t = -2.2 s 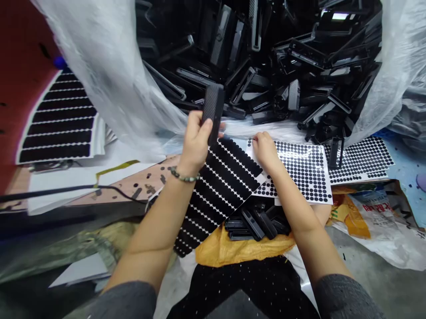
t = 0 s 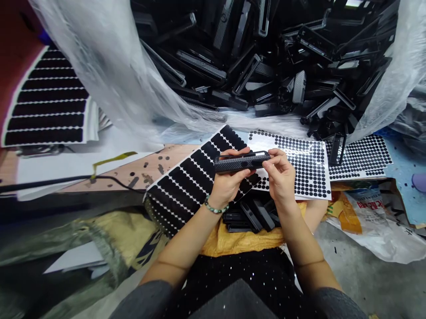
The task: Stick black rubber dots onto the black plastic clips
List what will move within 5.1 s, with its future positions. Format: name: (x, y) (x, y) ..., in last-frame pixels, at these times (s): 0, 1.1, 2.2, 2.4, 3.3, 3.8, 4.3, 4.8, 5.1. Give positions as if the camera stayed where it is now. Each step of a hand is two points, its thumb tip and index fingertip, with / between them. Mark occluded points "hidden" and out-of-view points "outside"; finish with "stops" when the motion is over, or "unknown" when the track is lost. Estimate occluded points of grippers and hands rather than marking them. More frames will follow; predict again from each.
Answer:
black plastic clip: (242, 162) (262, 200) hidden hidden hidden hidden hidden hidden hidden
black plastic clip: (230, 100) (230, 100) (233, 147) (233, 148) (243, 155) (247, 163) (249, 163) (251, 164) (253, 164)
left hand: (250, 170)/(237, 155) (231, 125)/(237, 116) (233, 148)/(233, 140) (233, 150)/(235, 142) (242, 152)/(242, 149) (246, 161)/(250, 155) (250, 163)/(251, 157) (254, 168)/(251, 158) (256, 174)/(252, 158)
right hand: (261, 160)/(266, 167) (272, 175)/(264, 170) (249, 141)/(253, 143) (240, 149)/(244, 154) (255, 163)/(257, 167) (257, 154)/(261, 159) (258, 154)/(260, 158) (265, 153)/(261, 138) (265, 154)/(264, 145)

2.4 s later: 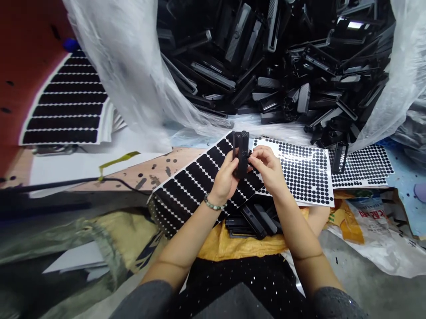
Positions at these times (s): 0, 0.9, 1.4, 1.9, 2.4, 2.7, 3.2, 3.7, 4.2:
black plastic clip: (240, 154) (248, 160) (253, 168) (254, 169) (258, 170) (259, 170) hidden hidden hidden
black plastic clip: hidden (279, 118) (279, 118) (279, 118) (279, 118) (279, 118) (266, 107) (255, 97) (240, 144)
left hand: (240, 156)/(242, 148) (247, 158)/(247, 155) (252, 167)/(255, 161) (255, 169)/(256, 163) (259, 174)/(256, 163) (261, 180)/(257, 164) (270, 126)/(277, 118) (252, 119)/(248, 109) (245, 153)/(238, 145)
right hand: (247, 155)/(250, 159) (259, 169)/(261, 173) (263, 161)/(266, 165) (263, 161)/(265, 164) (271, 160)/(267, 145) (271, 161)/(270, 152) (268, 179)/(261, 173) (267, 144)/(263, 144) (258, 139)/(259, 139)

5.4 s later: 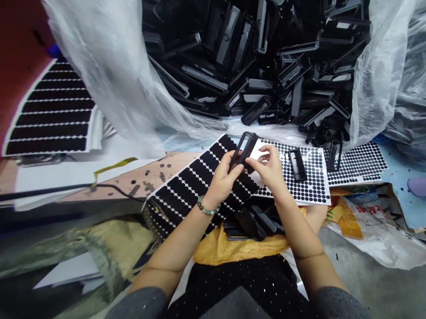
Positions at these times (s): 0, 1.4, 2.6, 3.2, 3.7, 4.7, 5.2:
black plastic clip: (242, 154) (249, 168) (257, 175) (251, 220) hidden hidden hidden
black plastic clip: (297, 165) (297, 165) (297, 165) (298, 165) (263, 179) (255, 181) (255, 182)
left hand: (242, 164)/(240, 153) (245, 175)/(247, 161) (252, 184)/(252, 169) (246, 177)/(249, 161) (265, 175)/(266, 164) (256, 189)/(254, 175) (256, 189)/(254, 174)
right hand: (246, 158)/(256, 155) (258, 162)/(262, 166) (261, 164)/(259, 155) (280, 170)/(281, 169) (270, 181)/(275, 160) (269, 177)/(272, 182) (270, 176)/(269, 178)

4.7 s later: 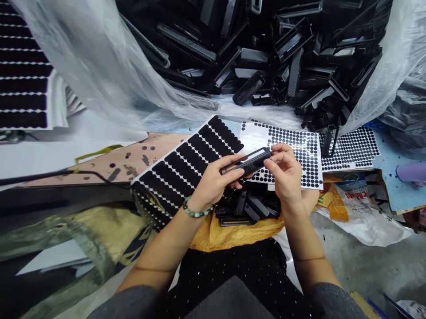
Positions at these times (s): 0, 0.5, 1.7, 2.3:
black plastic clip: (247, 163) (247, 164) (247, 175) (224, 167)
left hand: (248, 171)/(246, 158) (248, 171)/(246, 157) (253, 184)/(248, 171) (229, 167)/(222, 160)
right hand: (262, 159)/(266, 165) (263, 158)/(263, 161) (258, 165)/(254, 158) (262, 164)/(259, 165)

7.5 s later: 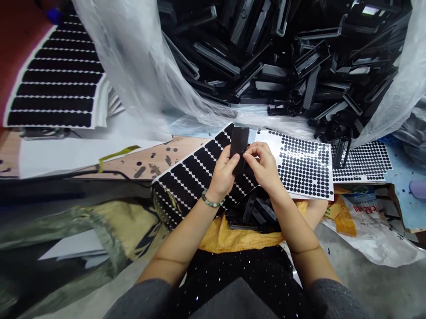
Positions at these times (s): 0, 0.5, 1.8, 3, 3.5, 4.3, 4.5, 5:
black plastic clip: (238, 149) (233, 147) (241, 162) hidden hidden hidden hidden hidden
black plastic clip: hidden hidden hidden (212, 84) (231, 137) (238, 145) (228, 139) (239, 148)
left hand: (240, 153)/(241, 144) (237, 145)/(235, 141) (252, 168)/(235, 155) (214, 71)/(205, 65) (232, 123)/(239, 126) (235, 140)/(240, 134) (228, 131)/(231, 132) (240, 154)/(229, 138)
right hand: (242, 154)/(245, 157) (254, 156)/(254, 159) (261, 156)/(275, 135) (258, 134)/(256, 133) (254, 133)/(258, 133) (239, 146)/(251, 148) (247, 149)/(252, 147) (263, 146)/(267, 153)

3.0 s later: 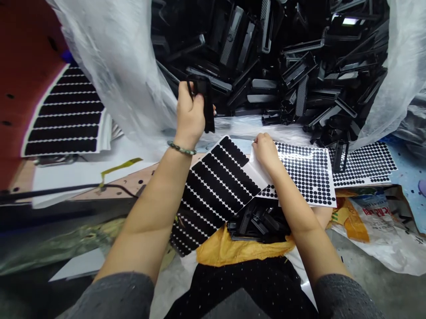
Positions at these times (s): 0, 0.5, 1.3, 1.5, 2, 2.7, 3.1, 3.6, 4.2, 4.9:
black plastic clip: (204, 103) (225, 150) (230, 158) (222, 153) (231, 162) (232, 168) (233, 166) hidden hidden hidden
left hand: (204, 91)/(195, 87) (224, 137)/(232, 139) (226, 155)/(233, 148) (220, 145)/(225, 145) (232, 168)/(221, 152) (239, 177)/(223, 165) (240, 177)/(222, 166) (212, 118)/(215, 116) (207, 107)/(200, 110) unknown
right hand: (254, 143)/(251, 143) (248, 145)/(252, 144) (232, 159)/(245, 160) (242, 161)/(247, 158) (254, 158)/(260, 164) (253, 161)/(254, 166) (249, 164)/(258, 144) (268, 152)/(260, 150) (257, 140)/(254, 140) (254, 139)/(255, 138)

